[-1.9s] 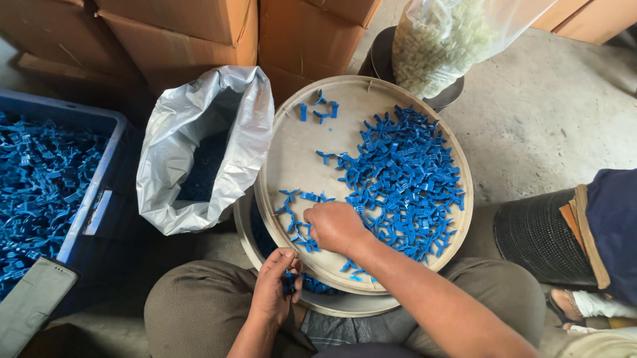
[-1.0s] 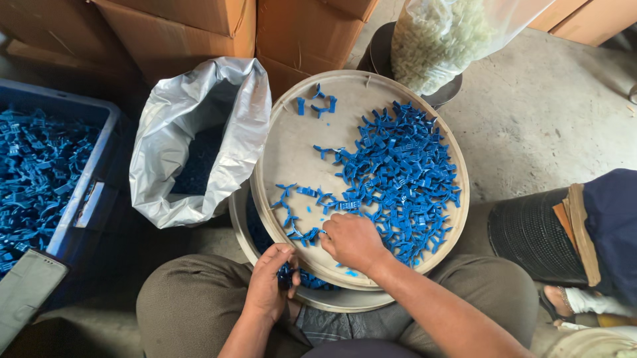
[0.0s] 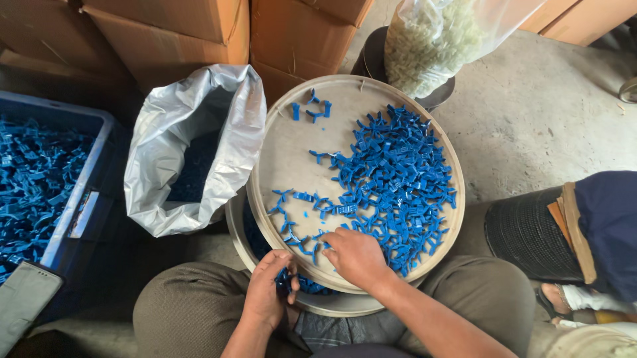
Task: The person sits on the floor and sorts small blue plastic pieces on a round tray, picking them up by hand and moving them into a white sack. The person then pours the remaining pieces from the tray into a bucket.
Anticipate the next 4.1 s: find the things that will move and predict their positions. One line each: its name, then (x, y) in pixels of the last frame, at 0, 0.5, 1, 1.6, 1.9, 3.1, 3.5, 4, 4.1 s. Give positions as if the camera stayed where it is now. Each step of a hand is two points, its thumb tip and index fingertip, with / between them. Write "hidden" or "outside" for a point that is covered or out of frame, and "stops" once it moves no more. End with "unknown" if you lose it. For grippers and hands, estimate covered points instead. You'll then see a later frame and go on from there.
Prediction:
pile of blue plastic pieces: (397, 183) (397, 183) (397, 183) (397, 183) (397, 183) (397, 183) (397, 183) (386, 189) (387, 190)
handful of blue plastic pieces: (283, 280) (284, 279) (284, 281) (283, 281) (284, 280) (158, 185) hidden hidden hidden
left hand: (284, 255)/(288, 261) (285, 254)/(290, 259) (285, 254)/(290, 259) (284, 256)/(290, 261) (282, 256)/(290, 258) (147, 162)/(149, 162) (230, 207)/(216, 193) (226, 191)/(238, 199) (230, 187)/(238, 192)
right hand: (325, 255)/(323, 243) (331, 249)/(323, 229) (320, 237)/(324, 229) (326, 234)/(324, 220) (324, 247)/(330, 237) (451, 188)/(456, 183) (455, 164)/(455, 167) (444, 157)/(438, 169) (443, 156)/(438, 169)

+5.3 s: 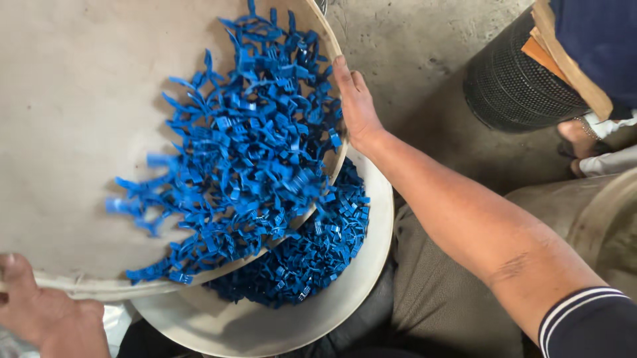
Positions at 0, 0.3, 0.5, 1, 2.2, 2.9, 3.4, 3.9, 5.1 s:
round beige tray: (124, 94) (120, 129) (123, 138) (107, 176) (115, 172) (178, 197) (250, 217) (232, 220) (230, 212)
wide pale basin: (261, 234) (261, 234) (261, 234) (261, 234) (261, 234) hidden hidden hidden (251, 242)
pile of blue plastic pieces: (249, 154) (269, 184) (276, 188) (281, 208) (312, 242) hidden hidden hidden hidden
left hand: (21, 262)/(12, 256) (27, 301)/(15, 292) (6, 299)/outside outside (6, 279)/outside outside (127, 296)/(110, 287) (118, 302)/(93, 300) (148, 304)/(135, 305)
right hand: (343, 63)/(332, 73) (358, 62)/(340, 59) (362, 62)/(340, 65) (352, 79)/(329, 72) (351, 83)/(327, 79) (313, 91)/(323, 97) (324, 107)/(342, 116) (307, 115)/(329, 128) (337, 100)/(323, 121)

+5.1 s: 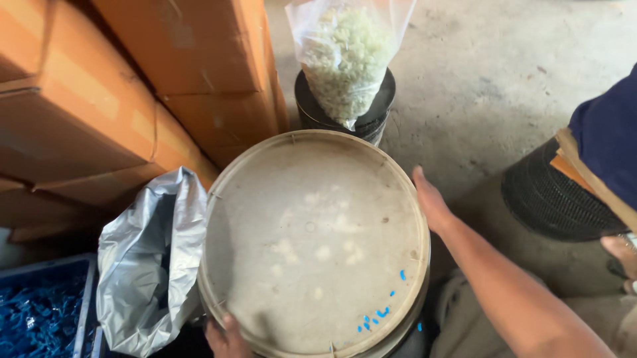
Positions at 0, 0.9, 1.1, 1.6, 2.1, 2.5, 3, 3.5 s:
round beige tray: (314, 245) (308, 241) (306, 234) (301, 212) (304, 210) (300, 209) stops
wide pale basin: (315, 278) (303, 276) (301, 273) (304, 254) (315, 263) (308, 255) (301, 250) (304, 250)
left hand: (227, 314)/(210, 315) (240, 302)/(223, 306) (235, 292)/(216, 291) (252, 311)/(230, 311) (239, 309)/(231, 305) (240, 306)/(223, 309) (241, 311)/(229, 311) (232, 306)/(215, 321)
right hand: (418, 169)/(397, 183) (434, 238)/(408, 230) (430, 232)/(403, 225) (418, 219)/(404, 211) (403, 218)/(401, 211) (398, 225)/(402, 214) (395, 226)/(406, 218) (392, 231)/(398, 220)

